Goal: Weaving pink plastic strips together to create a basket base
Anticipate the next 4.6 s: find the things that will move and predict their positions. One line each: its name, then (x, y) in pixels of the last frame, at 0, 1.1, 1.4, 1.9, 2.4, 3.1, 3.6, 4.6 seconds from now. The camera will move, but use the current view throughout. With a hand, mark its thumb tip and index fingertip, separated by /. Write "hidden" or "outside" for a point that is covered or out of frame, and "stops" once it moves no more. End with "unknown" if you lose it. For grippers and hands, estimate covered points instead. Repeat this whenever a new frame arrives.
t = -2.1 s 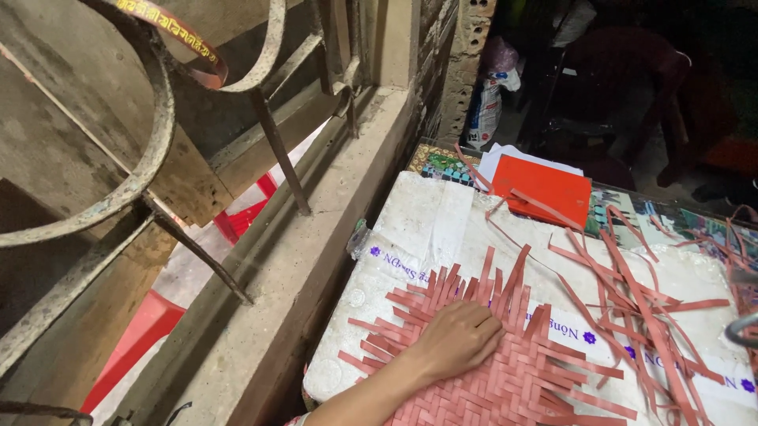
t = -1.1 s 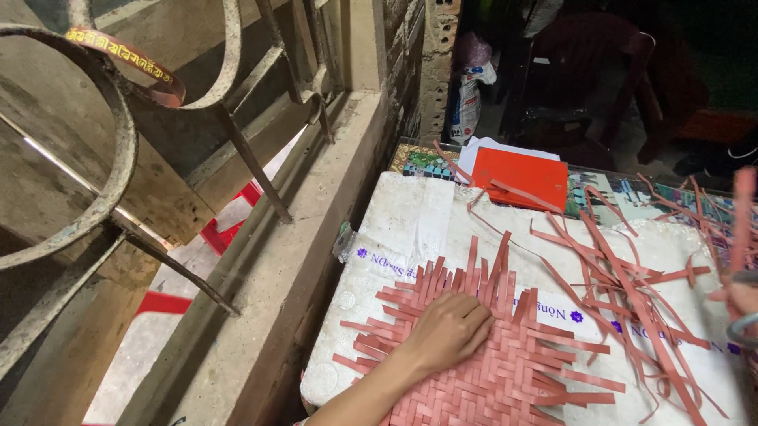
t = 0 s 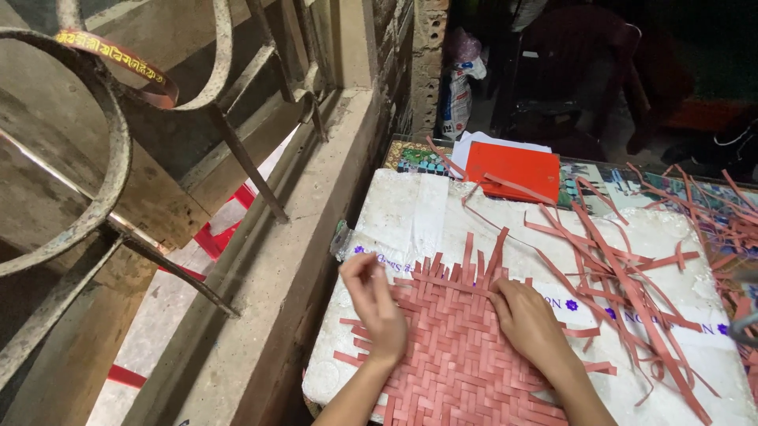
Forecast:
pink plastic strip: (456, 285) (480, 267) (478, 270) (480, 267) stops
left hand: (380, 270)/(376, 255) (432, 279)/(433, 250) (438, 280)/(444, 277) (450, 275)/(444, 264) (459, 278)/(465, 274) (458, 279)/(462, 260) (471, 275)/(460, 277) (457, 285)/(456, 275)
right hand: (493, 295)/(496, 303) (504, 284)/(502, 286) stops

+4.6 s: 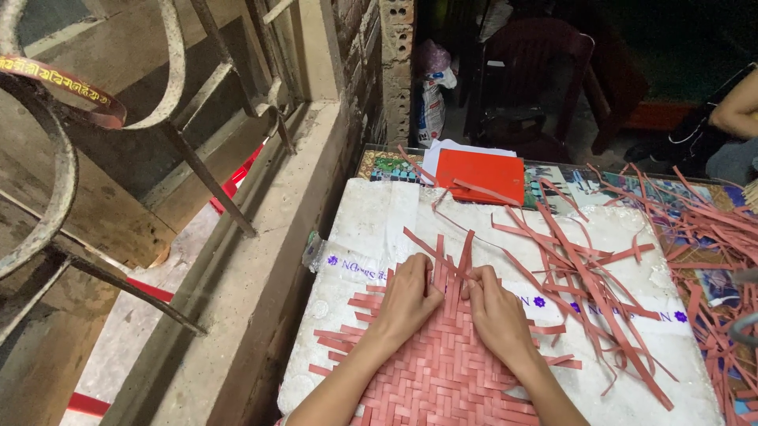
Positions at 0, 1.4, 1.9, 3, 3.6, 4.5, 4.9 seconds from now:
pink plastic strip: (451, 267) (454, 264) (450, 269) (430, 291) (433, 297) stops
left hand: (428, 289)/(427, 279) (425, 288)/(434, 276) (435, 303)/(451, 289) (423, 354)/(450, 313) (399, 284)/(408, 255) (401, 334)/(410, 287) (409, 367)/(410, 287)
right hand: (474, 283)/(471, 285) (472, 276)/(469, 281) (466, 280)/(460, 280) (454, 295)/(445, 295) (447, 301)/(446, 296) (452, 303)/(448, 294) (428, 342)/(443, 297)

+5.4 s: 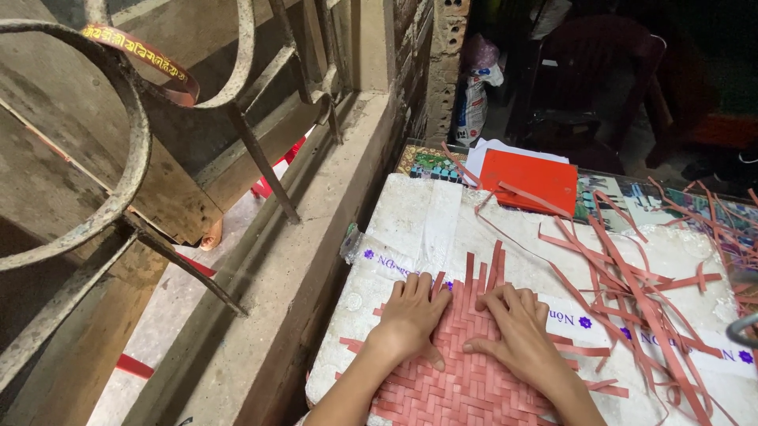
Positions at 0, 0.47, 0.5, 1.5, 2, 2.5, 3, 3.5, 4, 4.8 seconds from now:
pink woven basket base: (458, 362) (459, 364) (459, 364) (459, 365) (470, 367) stops
pink plastic strip: (470, 306) (470, 308) (469, 308) (470, 310) (502, 317) (499, 315) (495, 319) stops
left hand: (440, 371)/(445, 296) (440, 369)/(446, 295) (440, 369)/(446, 294) (442, 369)/(443, 298) (493, 322)/(504, 286) (477, 315)/(497, 314) (477, 313)/(488, 320) (482, 315)/(494, 320) (484, 317)/(494, 319) (487, 320)/(498, 323)
right hand: (462, 345)/(478, 310) (460, 343)/(479, 314) (460, 343)/(479, 314) (461, 345)/(480, 317) (533, 294)/(531, 300) (543, 287)/(528, 296) (536, 291)/(552, 274) (540, 285)/(555, 268) (526, 293)/(520, 293) (516, 293)/(517, 281)

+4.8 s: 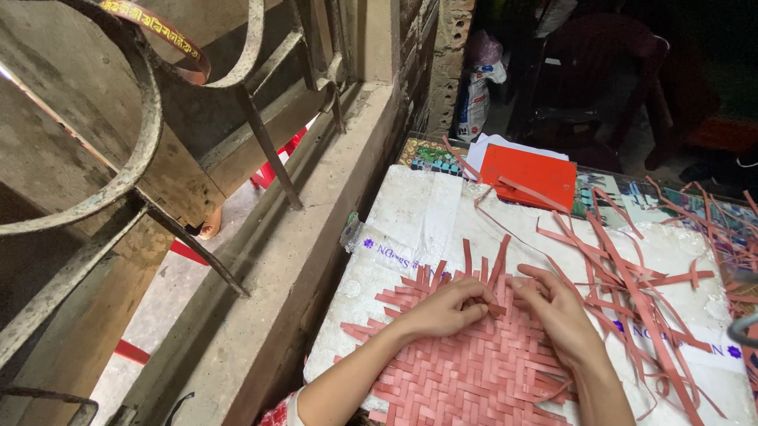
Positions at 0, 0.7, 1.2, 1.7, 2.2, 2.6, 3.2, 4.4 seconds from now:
left hand: (484, 308)/(494, 311) (485, 311)/(496, 315) (475, 301)/(486, 309) (483, 295)/(501, 294) (475, 298)/(500, 281) (476, 299)/(500, 278) (490, 338)/(500, 282) (462, 350)/(458, 283)
right hand: (513, 282)/(514, 271) (510, 284)/(519, 265) (502, 307)/(508, 298) (499, 383)/(480, 315) (519, 312)/(522, 265) (554, 302)/(545, 254) (543, 306)/(551, 264) (522, 325)/(515, 312)

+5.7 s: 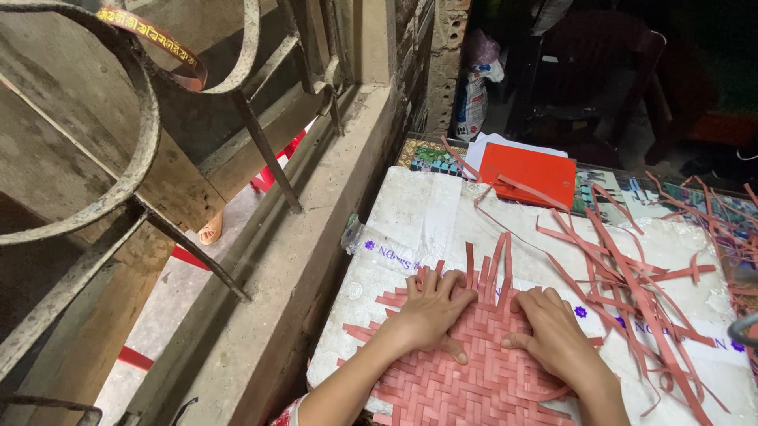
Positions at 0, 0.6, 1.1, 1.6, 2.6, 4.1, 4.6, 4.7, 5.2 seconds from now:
pink plastic strip: hidden hidden hidden hidden hidden (661, 251) (655, 256) (652, 247) (648, 238)
left hand: (467, 365)/(471, 299) (467, 365)/(477, 292) (467, 356)/(489, 307) (518, 420)/(539, 385) (528, 421)/(522, 391) (519, 412)/(526, 385) (521, 410)/(532, 383) (522, 406)/(536, 383) (522, 371)/(535, 360)
right hand: (500, 343)/(519, 319) (551, 292)/(562, 288) (547, 301)/(552, 315) (543, 300)/(550, 313) (534, 301)/(540, 312) (684, 304)/(684, 310) (661, 271)/(666, 262) (639, 258)/(636, 249) (667, 263)/(665, 260)

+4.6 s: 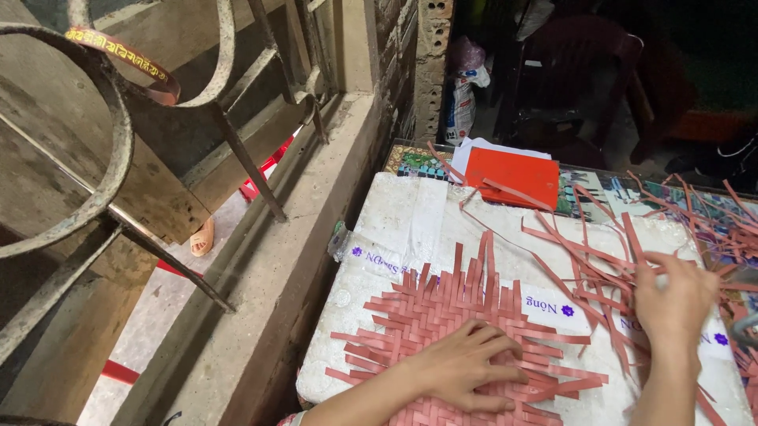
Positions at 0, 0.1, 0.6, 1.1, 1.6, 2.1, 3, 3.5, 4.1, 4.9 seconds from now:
pink plastic strip: (637, 251) (634, 242) (629, 233) (562, 248) (454, 305) (455, 311) (480, 291) (492, 285) (461, 299) (440, 287)
left hand: (510, 408)/(522, 381) (511, 404)/(526, 380) (510, 369)/(523, 357) (461, 291)/(472, 278) (401, 262)/(415, 254) (421, 268)/(426, 270) (447, 281)/(453, 285) (453, 288)/(457, 286) (455, 292)/(466, 292) (465, 303)/(474, 296)
right hand: (644, 265)/(648, 256) (622, 253)/(620, 245) (648, 257)/(647, 255) (581, 320)/(569, 305) (481, 343)/(479, 349) (468, 343)/(469, 344) (528, 308)/(503, 285) (528, 301)/(510, 277) (487, 327)/(487, 313) (495, 319)/(485, 302)

